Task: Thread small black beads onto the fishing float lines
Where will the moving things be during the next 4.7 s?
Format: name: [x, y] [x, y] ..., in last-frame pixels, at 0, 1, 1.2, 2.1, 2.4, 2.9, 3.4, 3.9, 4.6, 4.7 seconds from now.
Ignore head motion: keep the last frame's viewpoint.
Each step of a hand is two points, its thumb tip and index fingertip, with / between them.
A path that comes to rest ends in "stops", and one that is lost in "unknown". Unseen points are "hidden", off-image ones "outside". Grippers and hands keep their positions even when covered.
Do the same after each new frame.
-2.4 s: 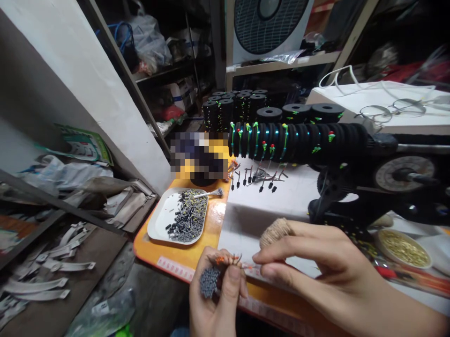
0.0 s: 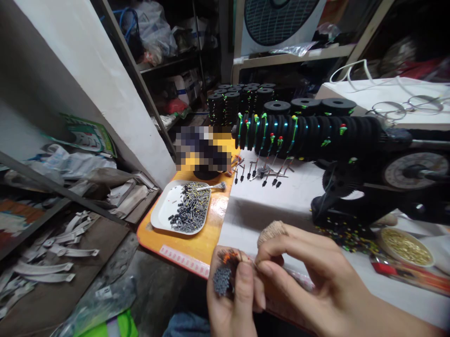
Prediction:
bundle of gray stopper beads: [222, 281] [214, 273] [214, 272] [223, 272] [222, 271] [187, 249] [212, 224] [248, 245] [209, 270] [211, 271]
wire bundle with orange beads: [231, 259] [231, 261] [231, 261] [238, 259] [239, 259] [198, 236] [205, 231] [212, 226] stops
left hand: [244, 260]/[249, 275] [239, 273]/[245, 284] [238, 271]/[244, 282] [252, 273]/[249, 280] [252, 272]/[246, 278] [208, 231]/[206, 236] [209, 232]/[207, 216] [260, 247]/[257, 262] [218, 260]/[223, 268] [221, 262]/[226, 270]
right hand: [267, 262]/[262, 278] [266, 258]/[255, 263] [268, 256]/[257, 265] [265, 284]/[252, 283] [265, 279]/[255, 281] [280, 237]/[279, 249] [267, 242]/[262, 259] [263, 240]/[258, 249] [262, 255]/[251, 266] [262, 257]/[251, 268]

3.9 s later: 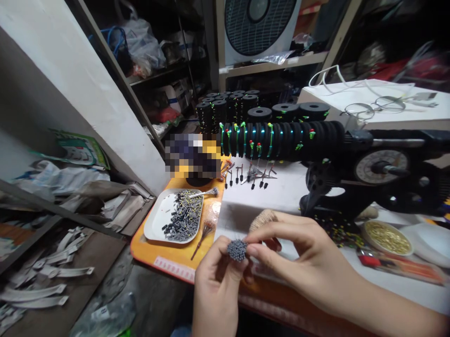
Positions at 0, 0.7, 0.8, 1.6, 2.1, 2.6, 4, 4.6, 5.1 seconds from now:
bundle of gray stopper beads: [236, 250] [198, 279] [200, 280] [213, 274] [157, 202] [186, 238] [203, 271] [216, 264] [193, 269]
left hand: [246, 251]/[246, 266] [207, 268]/[212, 275] [210, 269]/[214, 277] [224, 269]/[230, 277] [164, 208]/[163, 210] [211, 237]/[202, 251] [239, 268]/[233, 274] [240, 269]/[235, 282] [228, 257]/[224, 258]
right hand: [249, 243]/[245, 253] [249, 259]/[238, 270] [249, 261]/[238, 273] [248, 269]/[241, 281] [256, 264]/[251, 271] [255, 257]/[250, 272] [252, 262]/[247, 277] [288, 186]/[279, 184] [252, 281]/[239, 280]

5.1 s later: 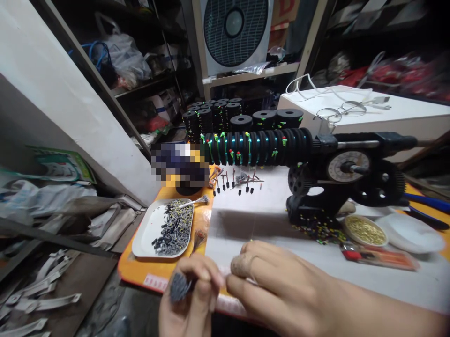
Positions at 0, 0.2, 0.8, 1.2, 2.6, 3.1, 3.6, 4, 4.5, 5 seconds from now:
bundle of gray stopper beads: [179, 286] [209, 258] [224, 266] [195, 264] [204, 262] [114, 279] [193, 255] [181, 288] [205, 296] [186, 275]
wire bundle with orange beads: [198, 242] [198, 242] [198, 242] [198, 242] [198, 242] [198, 242] [201, 241] [210, 256] [223, 258] [210, 264]
left hand: [215, 268]/[212, 270] [217, 260]/[225, 252] [234, 263]/[241, 278] [205, 266]/[210, 288] [215, 267]/[222, 265] [151, 263]/[155, 277] [190, 256]/[198, 253] [208, 262]/[205, 270] [225, 262]/[216, 258] [218, 265]/[219, 275]
right hand: [239, 291]/[228, 292] [240, 261]/[233, 269] [237, 258]/[234, 268] [239, 250]/[236, 264] [234, 275]/[224, 276] [246, 256]/[236, 269] [239, 261]/[238, 277] [232, 266]/[228, 278] [239, 253]/[236, 266] [239, 244]/[237, 257]

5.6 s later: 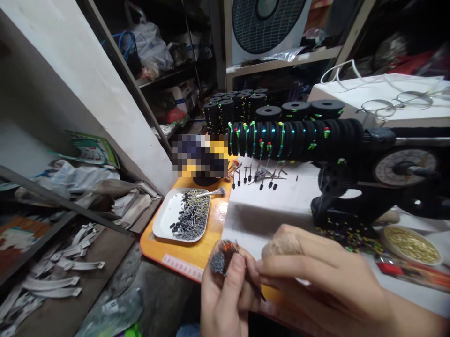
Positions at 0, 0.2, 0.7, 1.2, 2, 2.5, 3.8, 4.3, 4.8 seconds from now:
bundle of gray stopper beads: [218, 263] [218, 264] [223, 273] [217, 264] [214, 265] [221, 280] [214, 274] [217, 277] [219, 281]
wire bundle with orange beads: [231, 249] [234, 254] [241, 257] [231, 255] [228, 256] [232, 261] [226, 265] [228, 263] [229, 261]
left hand: [246, 252]/[252, 270] [246, 256]/[244, 263] [254, 262]/[245, 260] [247, 261]/[246, 279] [243, 260]/[242, 283] [244, 256]/[241, 267] [244, 263]/[244, 273] unknown
right hand: [265, 281]/[255, 283] [270, 269]/[264, 278] [268, 272]/[259, 267] [288, 294]/[271, 299] [259, 261]/[261, 279] [266, 267]/[254, 274] [270, 266]/[267, 284] [273, 271]/[278, 289] [276, 264]/[276, 283]

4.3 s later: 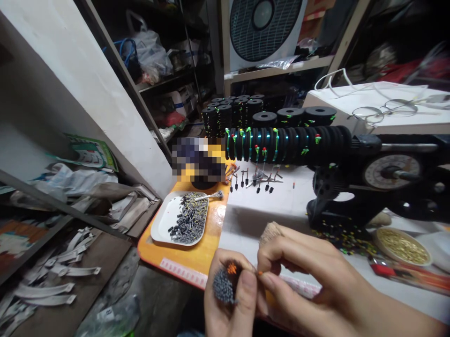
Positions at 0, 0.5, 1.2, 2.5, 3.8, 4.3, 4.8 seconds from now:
bundle of gray stopper beads: [215, 279] [217, 283] [231, 308] [222, 294] [222, 283] [225, 289] [228, 295]
wire bundle with orange beads: [226, 265] [227, 263] [240, 279] [237, 272] [231, 263] [233, 269] [235, 274]
right hand: [269, 273]/[274, 290] [272, 265]/[272, 284] [270, 271]/[262, 283] [270, 277]/[268, 289] [270, 267]/[259, 279] [270, 266]/[258, 280] [269, 272]/[263, 288]

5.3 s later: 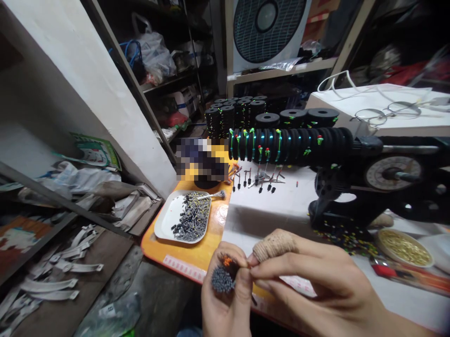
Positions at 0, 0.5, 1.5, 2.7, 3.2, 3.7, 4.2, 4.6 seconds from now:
bundle of gray stopper beads: [221, 280] [210, 283] [212, 271] [218, 270] [198, 275] [188, 252] [205, 241] [206, 220]
wire bundle with orange beads: [228, 262] [218, 263] [225, 260] [232, 263] [217, 270] [199, 246] [220, 239] [220, 239]
left hand: [245, 264]/[248, 273] [235, 264]/[239, 273] [238, 265]/[238, 281] [247, 273]/[243, 267] [233, 267]/[231, 279] [201, 246]/[202, 243] [207, 242]/[212, 237] [215, 226]/[221, 229]
right hand: [265, 282]/[251, 285] [257, 282]/[253, 295] [258, 276]/[253, 271] [260, 283]/[249, 280] [269, 265]/[263, 279] [267, 252]/[268, 264] [268, 249]/[260, 259] [267, 245]/[261, 257]

